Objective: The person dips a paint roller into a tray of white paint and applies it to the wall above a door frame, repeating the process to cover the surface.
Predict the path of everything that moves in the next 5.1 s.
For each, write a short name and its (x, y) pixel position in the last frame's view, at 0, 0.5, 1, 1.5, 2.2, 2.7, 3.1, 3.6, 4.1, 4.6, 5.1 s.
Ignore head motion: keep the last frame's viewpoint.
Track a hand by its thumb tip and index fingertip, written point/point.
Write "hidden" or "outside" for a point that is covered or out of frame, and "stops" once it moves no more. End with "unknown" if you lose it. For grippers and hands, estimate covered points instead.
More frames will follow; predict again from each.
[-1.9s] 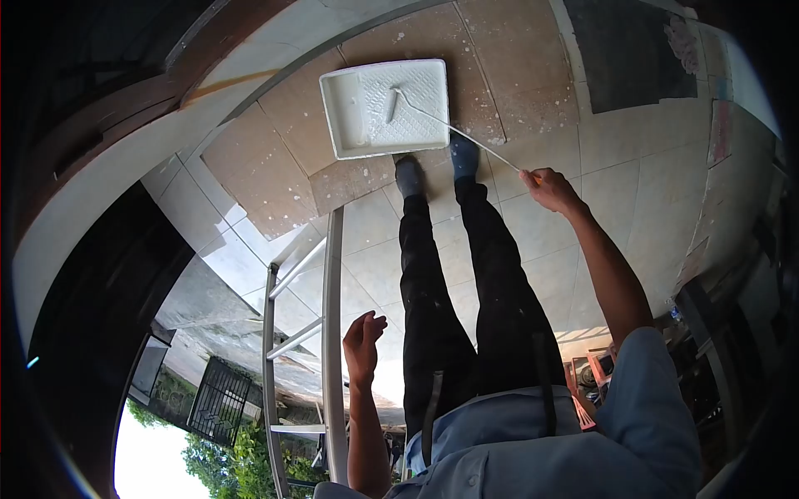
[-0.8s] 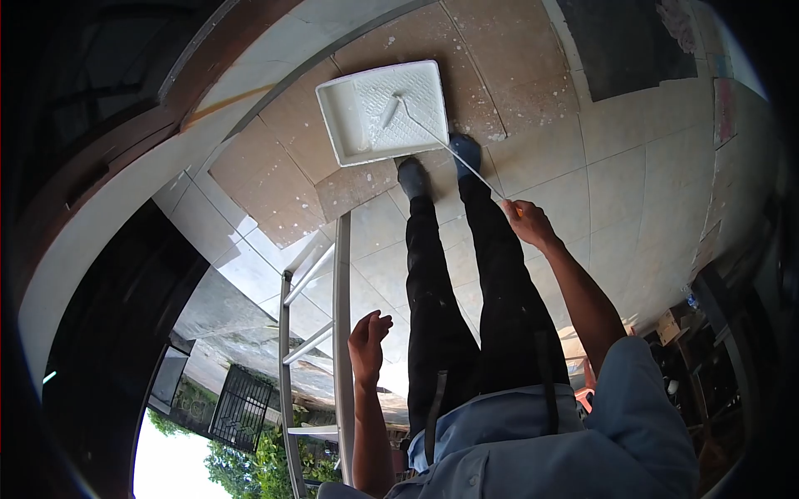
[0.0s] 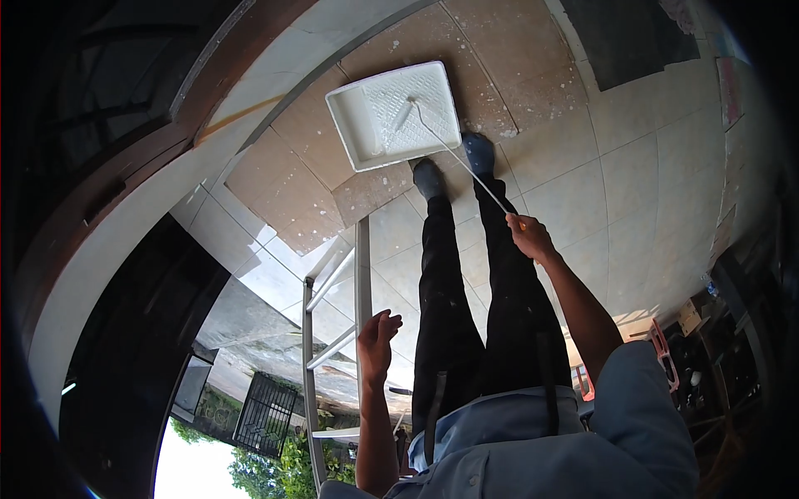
long paint roller with orange handle: (459, 161) (461, 168) (457, 172) (461, 174) (462, 152) (437, 146) (405, 164) (397, 151) (395, 178) stops
left hand: (384, 316)/(389, 312) (367, 317)/(373, 312) (356, 318)/(362, 314) (360, 315)/(365, 311) (448, 221)/(448, 223) (448, 170)/(454, 167) (428, 201)/(436, 201) (389, 211)/(393, 205) (355, 256)/(359, 251) (364, 248)/(372, 242) (410, 215)/(415, 203)
right hand: (508, 214)/(512, 223) (504, 225)/(505, 234) (498, 229)/(499, 240) (502, 229)/(503, 237) (524, 236)/(518, 254) (496, 245)/(491, 248) (468, 284)/(461, 291) (429, 239)/(429, 237) (453, 306)/(449, 304) (455, 312)/(451, 311) (451, 305)/(447, 304)

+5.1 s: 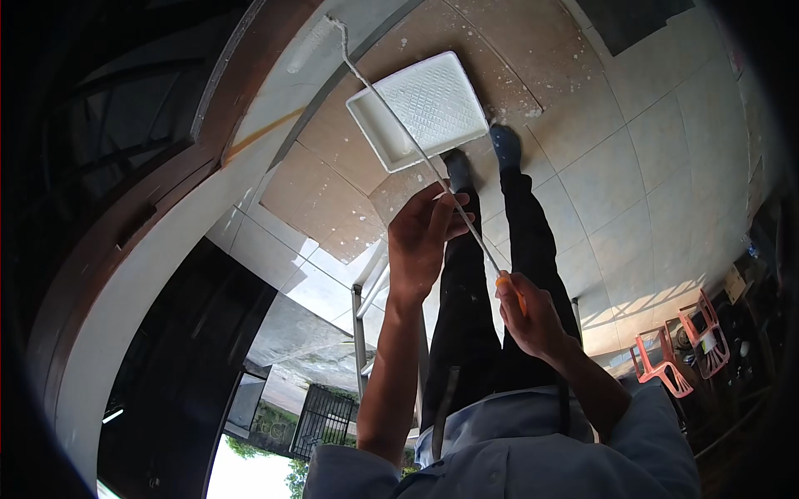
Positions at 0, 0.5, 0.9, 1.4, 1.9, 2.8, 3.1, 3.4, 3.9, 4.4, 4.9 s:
long paint roller with orange handle: (428, 162) (431, 170) (433, 152) (432, 143) (432, 132) (437, 124) (442, 139) (447, 132) (452, 119) (464, 134) (464, 124)
left hand: (448, 198)/(451, 188) (452, 202)/(455, 197) (439, 203)/(436, 192) (418, 250)/(417, 245) (416, 264)/(416, 260) (407, 281)/(406, 276) (405, 282)/(405, 276) (405, 282)/(405, 276) (408, 289)/(407, 282) stops
right hand: (501, 289)/(497, 289) (509, 303)/(505, 302) (487, 250)/(485, 255) (475, 228)/(475, 236) (464, 195)/(466, 209) (476, 186)/(479, 203) (506, 234)/(503, 250) (510, 223)/(507, 239) (498, 192)/(497, 207) (545, 256)/(538, 273) (528, 221)/(522, 241)

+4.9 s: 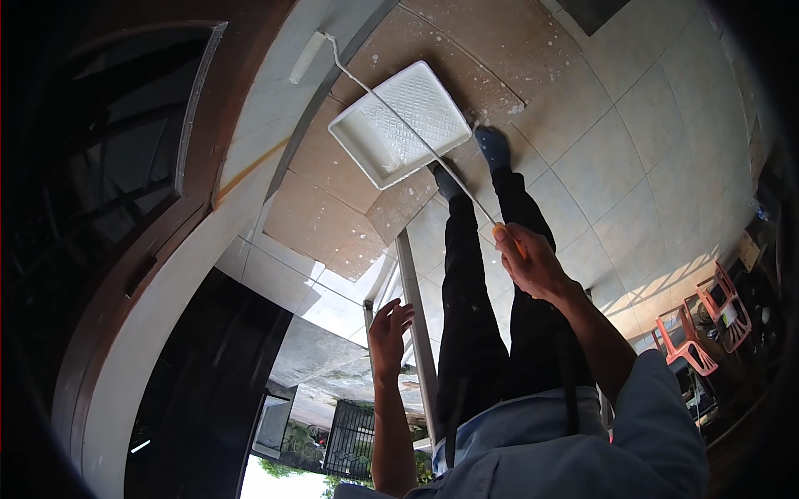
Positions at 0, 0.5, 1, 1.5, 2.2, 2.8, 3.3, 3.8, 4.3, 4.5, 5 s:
long paint roller with orange handle: (422, 141) (427, 130) (427, 124) (421, 120) (370, 188) (370, 199) (374, 203) (377, 202) (373, 191) (378, 184) (385, 171)
left hand: (398, 306)/(400, 299) (399, 304)/(399, 297) (400, 304)/(402, 297) (405, 302)/(408, 295) (400, 312)/(406, 304) (394, 315)/(400, 309) (395, 313)/(400, 306) (393, 313)/(399, 305) (395, 278)/(401, 268) (402, 293)/(406, 285) (397, 315)/(401, 309)
right hand: (499, 231)/(499, 250) (494, 207)/(495, 228) (490, 197)/(494, 219) (489, 202)/(496, 225) (446, 278)/(454, 296) (440, 294)/(443, 311) (448, 308)/(452, 319) (460, 313)/(464, 320) (455, 295)/(459, 306) (450, 273)/(455, 284) (436, 233)/(445, 247)

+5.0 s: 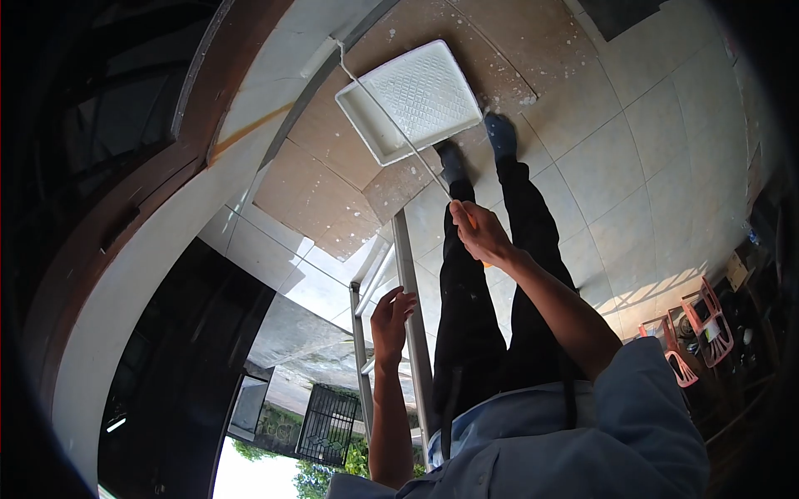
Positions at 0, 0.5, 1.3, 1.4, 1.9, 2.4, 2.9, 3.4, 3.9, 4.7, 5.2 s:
long paint roller with orange handle: (403, 136) (406, 135) (410, 128) (408, 123) (402, 119) (398, 109) (397, 121) (418, 109) (419, 93) (443, 116) (435, 101)
left hand: (400, 293)/(403, 287) (402, 296)/(406, 290) (406, 304)/(408, 298) (407, 303)/(409, 297) (409, 304)/(412, 298) (407, 303)/(409, 298) (404, 302)/(407, 296) (400, 297)/(404, 291) (404, 295)/(407, 290) (422, 288)/(425, 283) (450, 309)/(452, 304)
right hand: (453, 205)/(458, 223) (454, 199)/(461, 218) (456, 190)/(456, 205) (453, 184)/(454, 198) (435, 167)/(438, 182) (424, 149)/(430, 164) (432, 181)/(438, 192) (461, 164)/(462, 188) (450, 139)/(458, 163) (510, 135)/(524, 150) (482, 96)/(511, 105)

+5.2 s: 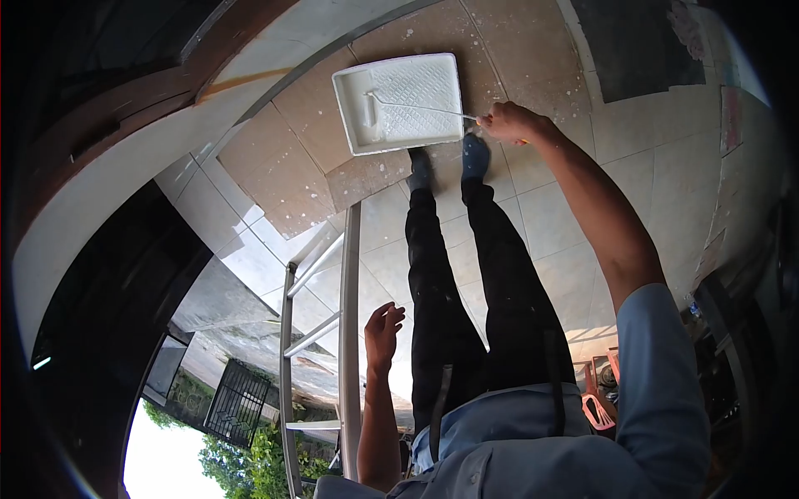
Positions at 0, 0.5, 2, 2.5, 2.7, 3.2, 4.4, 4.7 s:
long paint roller with orange handle: (432, 109) (449, 109) (491, 134) (478, 138) (507, 152) (470, 150) (308, 184) (309, 193)
left hand: (393, 308)/(393, 304) (413, 315)/(413, 310) (438, 322)/(428, 317) (434, 335)/(429, 334) (431, 336)/(425, 334) (427, 319)/(419, 308) (324, 213)/(342, 203) (331, 253)/(349, 247)
right hand: (477, 118)/(501, 134) (496, 118)/(522, 136) (537, 168)/(544, 182) (521, 175)/(527, 189) (551, 195)/(551, 206) (508, 194)/(513, 205) (345, 278)/(350, 292) (364, 322)/(365, 331)

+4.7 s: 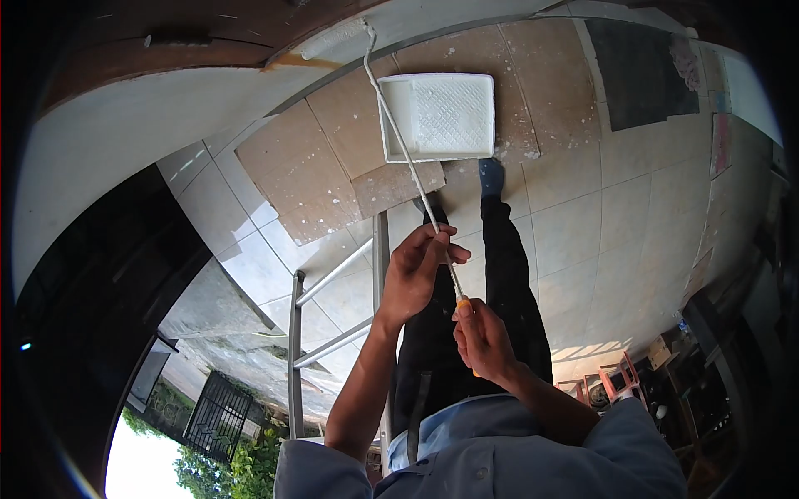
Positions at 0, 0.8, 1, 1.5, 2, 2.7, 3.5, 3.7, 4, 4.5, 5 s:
long paint roller with orange handle: (415, 173) (417, 175) (419, 171) (421, 164) (423, 164) (428, 165) (426, 157) (427, 152) (429, 152) (432, 141) (441, 140)
left hand: (441, 234)/(451, 231) (443, 236)/(453, 235) (445, 232)/(455, 231) (446, 225)/(454, 225) (449, 227)/(459, 226) (456, 232)/(465, 230) (452, 219)/(459, 211) (432, 210)/(430, 196) (380, 263)/(383, 257) (372, 296)/(375, 291) (382, 296)/(383, 290)
right hand: (464, 307)/(454, 320) (459, 309)/(450, 323) (461, 304)/(451, 317) (460, 295)/(452, 310) (465, 298)/(455, 313) (470, 303)/(462, 314) (466, 284)/(458, 300) (458, 252)/(452, 270) (461, 250)/(454, 268) (456, 218)/(454, 234) (466, 220)/(462, 236)

